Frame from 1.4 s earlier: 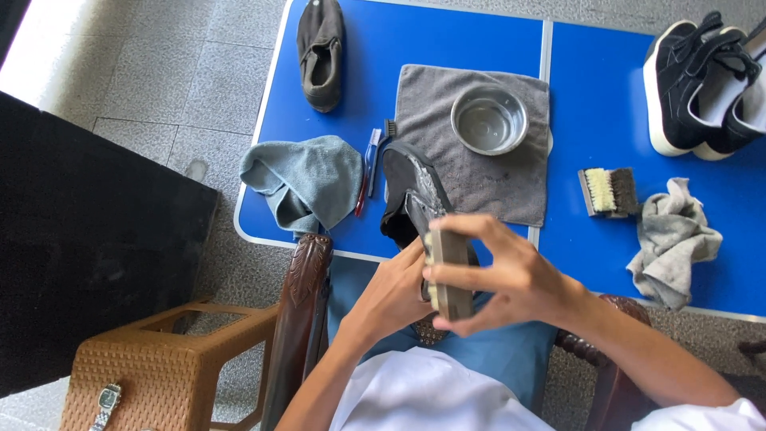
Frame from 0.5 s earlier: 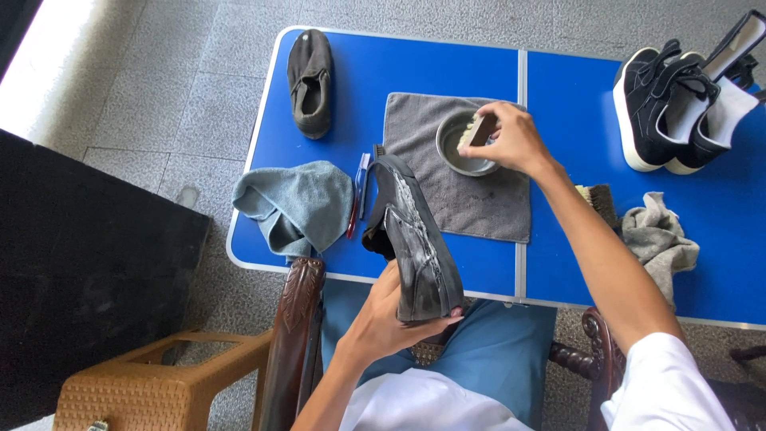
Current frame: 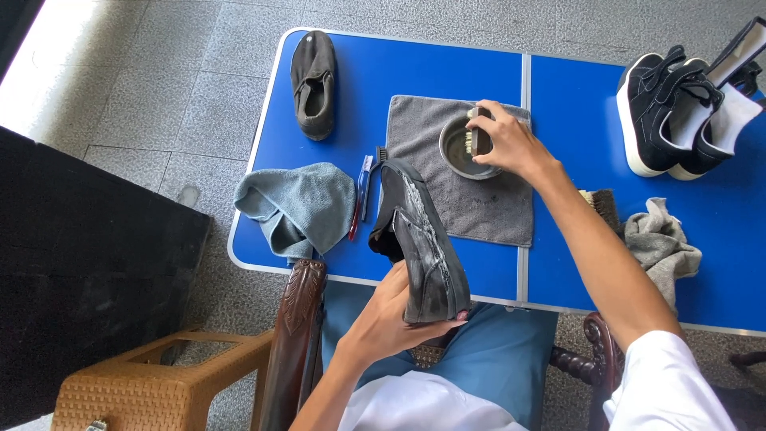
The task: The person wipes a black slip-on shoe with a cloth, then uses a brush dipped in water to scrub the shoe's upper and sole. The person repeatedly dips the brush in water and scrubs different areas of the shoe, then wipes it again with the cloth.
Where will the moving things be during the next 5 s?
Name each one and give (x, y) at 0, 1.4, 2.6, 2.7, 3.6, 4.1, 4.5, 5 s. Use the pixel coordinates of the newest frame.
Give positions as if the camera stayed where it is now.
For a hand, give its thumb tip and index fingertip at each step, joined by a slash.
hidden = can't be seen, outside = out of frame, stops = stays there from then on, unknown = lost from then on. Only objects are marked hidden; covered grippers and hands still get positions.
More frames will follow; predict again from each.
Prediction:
black slip-on shoe: (420, 243) (415, 243) (421, 247) (421, 247) (406, 232) (410, 232) stops
wooden brush with cream bristles: (478, 133) (480, 129) (492, 126) (491, 140) (461, 191) (442, 224) (448, 228) (442, 209)
left hand: (459, 322)/(453, 287) (454, 320)/(448, 289) (458, 324)/(453, 288) (458, 323)/(453, 287) (450, 292)/(431, 251) (455, 301)/(447, 254) (457, 306)/(449, 258) (456, 305)/(447, 264)
right hand: (478, 161)/(470, 128) (474, 157)/(481, 110) (477, 151)/(497, 101) (476, 158)/(492, 105) (470, 227)/(477, 163) (426, 266)/(416, 219) (427, 273)/(423, 227) (423, 246)/(424, 208)

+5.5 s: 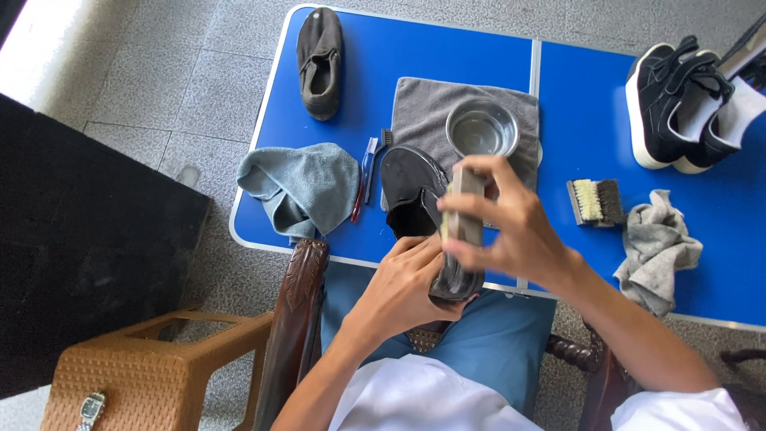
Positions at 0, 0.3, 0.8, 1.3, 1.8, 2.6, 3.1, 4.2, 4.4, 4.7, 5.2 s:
black slip-on shoe: (425, 215) (422, 215) (425, 215) (418, 219) (421, 218) (439, 230) (434, 226) (447, 240) (437, 240) (427, 223) (421, 214)
wooden brush with cream bristles: (462, 215) (456, 217) (460, 251) (461, 270) (474, 260) (498, 210) (484, 204) (498, 180) (486, 191) (475, 253) (481, 230)
left hand: (461, 299)/(458, 260) (456, 306)/(455, 275) (446, 307)/(452, 279) (441, 304)/(443, 273) (445, 305)/(448, 273) (458, 319)/(455, 292) (461, 317)/(458, 290) (464, 327)/(458, 289) (460, 315)/(449, 291) (460, 303)/(444, 277) (465, 288)/(454, 256)
right hand: (443, 258)/(437, 215) (442, 253)/(434, 212) (455, 293)/(436, 249) (454, 314)/(439, 265) (457, 315)/(444, 264) (469, 288)/(465, 222) (458, 284)/(464, 217) (455, 249)/(459, 188) (445, 254)/(447, 196) (443, 321)/(445, 258) (439, 281)/(441, 226)

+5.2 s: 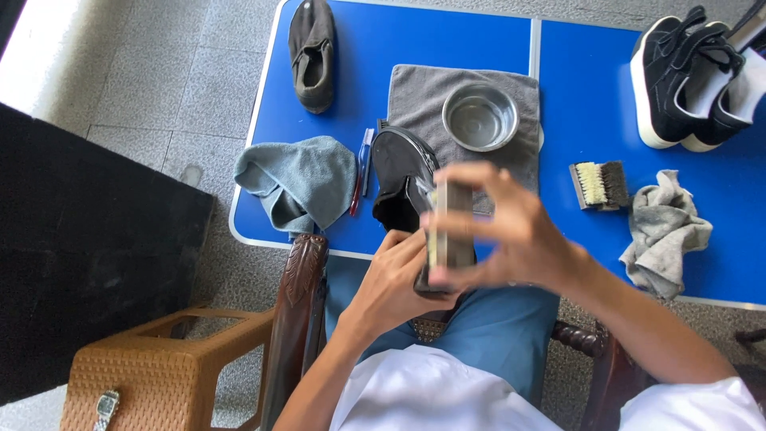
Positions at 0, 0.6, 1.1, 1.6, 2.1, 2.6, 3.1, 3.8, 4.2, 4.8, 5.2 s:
black slip-on shoe: (409, 206) (414, 200) (394, 204) (355, 186) (232, 183) (247, 183) (400, 200) (396, 182) (386, 175) (393, 174) (383, 161)
wooden brush with cream bristles: (449, 231) (457, 226) (496, 165) (478, 165) (464, 163) stops
light blue cloth: (297, 181) (297, 181) (297, 181) (297, 181) (304, 180) (349, 141) (473, 119) (433, 190) (448, 252) (425, 159) (456, 232)
left hand: (458, 280)/(445, 248) (455, 287)/(452, 251) (430, 273)/(416, 249) (398, 266)/(385, 236) (293, 254)/(269, 232) (309, 248)/(285, 228) (412, 288)/(410, 254) (423, 268)/(422, 238) (408, 257)/(415, 228) (420, 254)/(418, 243) (412, 253)/(409, 228)
right hand: (428, 275)/(426, 219) (443, 268)/(434, 216) (504, 141)/(476, 160) (505, 157)/(498, 156) (318, 170)/(332, 152) (397, 127)/(387, 126) (479, 129)/(499, 90) (437, 231)/(420, 199) (469, 261)/(475, 225) (436, 212)/(405, 187) (479, 238)/(478, 204)

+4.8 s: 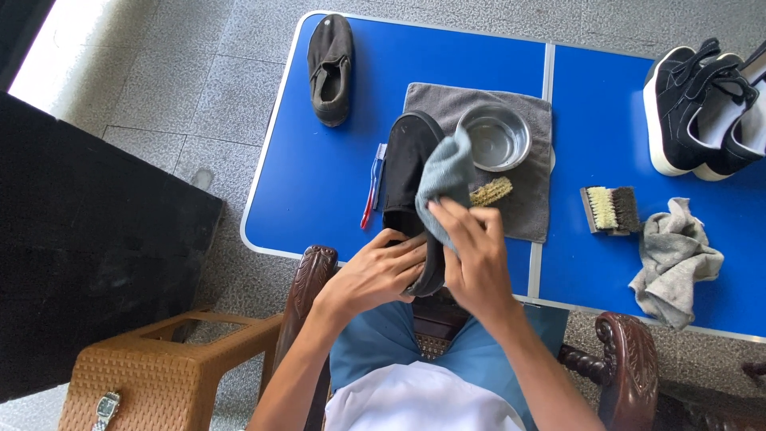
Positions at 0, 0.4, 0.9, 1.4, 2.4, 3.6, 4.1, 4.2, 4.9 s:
black slip-on shoe: (410, 195) (401, 182) (405, 181) (396, 182) (386, 212) (401, 210) (372, 190) (361, 179) (377, 200)
light blue cloth: (446, 186) (471, 257) (446, 192) (463, 247) (461, 213) (443, 190) (415, 216) (413, 221) (434, 181)
left hand: (432, 275)/(432, 264) (423, 273)/(422, 248) (429, 268)/(422, 256) (417, 271)/(410, 252) (419, 273)/(410, 249) (439, 283)/(429, 259) (426, 272)/(411, 261) (418, 261)/(401, 258) (408, 271)/(414, 247)
right hand: (450, 234)/(422, 209) (491, 263)/(492, 229) (425, 233)/(426, 204) (475, 256)/(474, 232) (480, 228)/(483, 203) (455, 184)/(461, 160) (436, 276)/(428, 247) (439, 291)/(437, 264) (418, 227)/(404, 204)

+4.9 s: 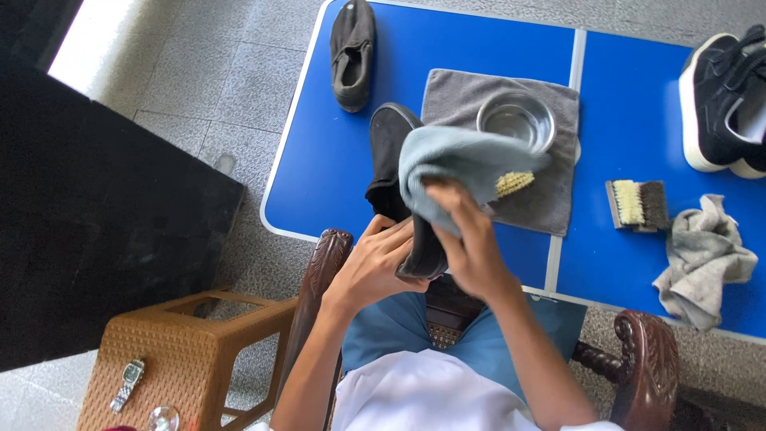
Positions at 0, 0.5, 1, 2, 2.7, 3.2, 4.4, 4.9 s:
black slip-on shoe: (397, 188) (384, 177) (385, 174) (362, 190) (448, 201) (500, 251) (442, 234) (456, 219)
light blue cloth: (457, 168) (443, 243) (444, 221) (436, 180) (360, 200) stops
left hand: (426, 261)/(433, 237) (417, 253)/(412, 236) (413, 251)/(416, 231) (404, 288)/(391, 252) (397, 265)/(411, 266) (409, 235)/(436, 213) (441, 250)/(456, 220) (414, 233)/(445, 214)
right hand: (439, 216)/(425, 192) (481, 266)/(483, 236) (447, 234)/(446, 199) (473, 153)/(475, 134) (512, 179)/(450, 159) (447, 291)/(506, 230) (447, 287)/(448, 252) (446, 270)/(459, 239)

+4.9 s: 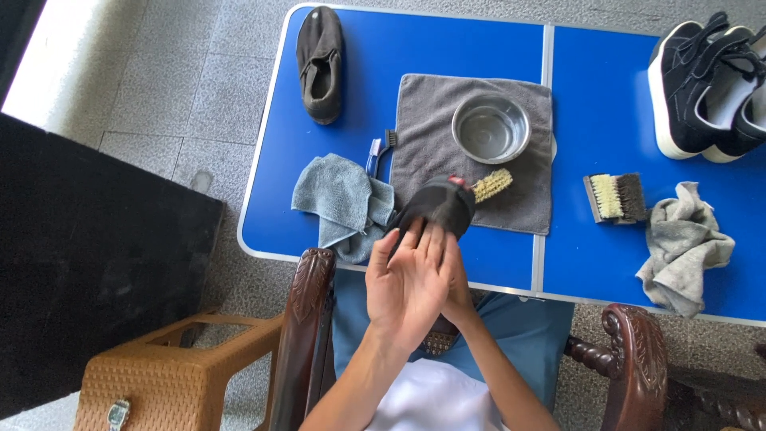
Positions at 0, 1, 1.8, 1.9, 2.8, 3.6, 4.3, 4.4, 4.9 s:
black slip-on shoe: (436, 215) (410, 233) (414, 239) (412, 239) (403, 231) (407, 230) (410, 229) (412, 231) (409, 238)
wooden brush with cream bristles: (491, 186) (491, 186) (551, 188) (531, 192) (489, 133) (496, 132) (511, 132) (514, 132) (525, 127)
left hand: (393, 234)/(423, 212) (341, 261)/(385, 208) (341, 254)/(388, 210) (339, 256)/(385, 212) (328, 237)/(374, 191) (333, 236)/(376, 189) (349, 244)/(381, 209) (359, 249)/(374, 228) (343, 234)/(363, 226)
right hand: (430, 267)/(441, 235) (466, 210)/(519, 182) (522, 209)/(558, 164) (524, 210)/(540, 168) (494, 137)/(487, 115) (499, 135)/(493, 109) (514, 134)/(515, 104) (515, 136)/(516, 107) (523, 130)/(523, 104)

